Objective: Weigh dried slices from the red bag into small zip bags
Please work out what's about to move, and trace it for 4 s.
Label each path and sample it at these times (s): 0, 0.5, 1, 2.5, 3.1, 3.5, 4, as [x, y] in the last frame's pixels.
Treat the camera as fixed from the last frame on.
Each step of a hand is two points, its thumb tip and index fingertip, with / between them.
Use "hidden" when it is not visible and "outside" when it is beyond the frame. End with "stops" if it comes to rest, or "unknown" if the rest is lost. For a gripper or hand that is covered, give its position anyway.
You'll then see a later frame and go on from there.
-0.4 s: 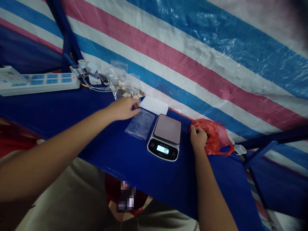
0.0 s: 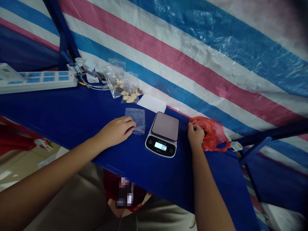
small clear zip bag: [135, 121] [132, 118] [155, 111] [153, 119] [151, 117] [151, 116] [153, 117]
left hand: [133, 129]/[136, 129] [130, 125]/[133, 125] [151, 113]/[154, 110] [175, 131]/[185, 119] [173, 128]/[184, 116] [175, 126]/[181, 119] [173, 128]/[181, 121]
right hand: [190, 123]/[190, 131] [194, 124]/[192, 132] [189, 121]/[186, 127] [182, 122]/[183, 122] [173, 127]/[179, 120] [174, 128]/[182, 114] [175, 127]/[182, 112]

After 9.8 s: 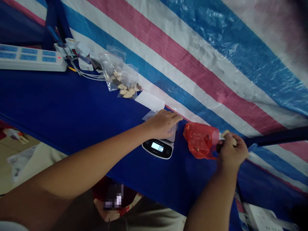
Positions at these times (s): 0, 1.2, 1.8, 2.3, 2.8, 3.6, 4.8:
small clear zip bag: [151, 117] [173, 126] [156, 117] [163, 124] stops
bunch of dried slices: [226, 138] hidden hidden [157, 119] stops
dark-edged dried slice: hidden hidden hidden hidden [181, 139] [187, 132] [170, 129]
left hand: [172, 130]/[183, 122] [180, 132]/[185, 116] [183, 138]/[197, 117] [150, 96]/[147, 104] stops
right hand: [225, 135]/[222, 135] [182, 116]/[184, 116] [202, 121]/[194, 128] [182, 132]/[183, 129] [182, 142]/[179, 138] [188, 135]/[188, 130] [210, 140]/[207, 135]

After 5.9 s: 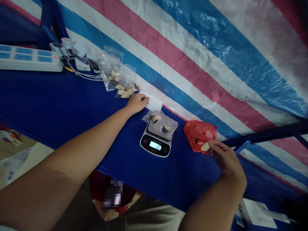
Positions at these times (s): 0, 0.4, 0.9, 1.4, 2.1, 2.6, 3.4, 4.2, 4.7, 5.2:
red plastic bag: [200, 135] [200, 135] [200, 135] [200, 135] [200, 135] [200, 135] [202, 134] [202, 135] [203, 135] [208, 136]
pale dried slice: [205, 147] [180, 130] [161, 121] [161, 121] hidden hidden hidden hidden hidden hidden
left hand: [148, 98]/[146, 104] [153, 98]/[148, 107] [146, 91]/[143, 99] [150, 95]/[147, 102] [157, 108]/[150, 111] [147, 97]/[142, 103] [148, 100]/[143, 105] stops
right hand: [207, 142]/[207, 142] [182, 131]/[183, 131] [188, 125]/[186, 129] [179, 122]/[181, 125] [181, 119]/[180, 118] [207, 141]/[207, 143] [196, 138]/[199, 135] [204, 138]/[206, 134] [198, 139]/[201, 137] unknown

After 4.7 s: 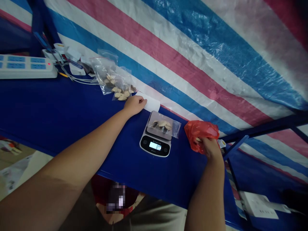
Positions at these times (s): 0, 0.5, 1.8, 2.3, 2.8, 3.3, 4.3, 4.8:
pale dried slice: [198, 139] hidden [184, 130] [183, 128] [179, 128] [172, 124] stops
left hand: [146, 101]/[141, 106] [146, 101]/[141, 107] [147, 100]/[142, 106] [149, 100]/[144, 106] [157, 106]/[145, 110] [161, 111]/[149, 115] [149, 96]/[139, 100] [157, 104]/[154, 104]

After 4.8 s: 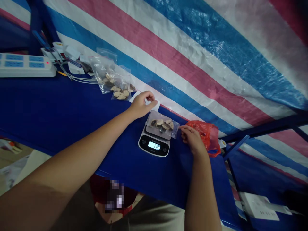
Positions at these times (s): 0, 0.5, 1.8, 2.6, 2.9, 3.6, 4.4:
small clear zip bag: [163, 124] [169, 127] [169, 129] [170, 130] [170, 130] [164, 127] [164, 127]
pale dried slice: hidden hidden [182, 139] [181, 140] [182, 140] [192, 142] [182, 132]
pale dried slice: hidden hidden hidden hidden [175, 129] [179, 136] [179, 136]
left hand: [156, 103]/[153, 103] [167, 125]/[168, 124] [166, 128]/[166, 127] [166, 129]/[168, 130] [166, 129]/[168, 130] [149, 96]/[143, 101] [148, 99]/[147, 107]
right hand: [181, 128]/[179, 129] [172, 126]/[173, 129] [179, 128]/[179, 133] [174, 126]/[177, 136] [176, 130]/[178, 136] [186, 128]/[186, 136] [185, 129]/[189, 131]

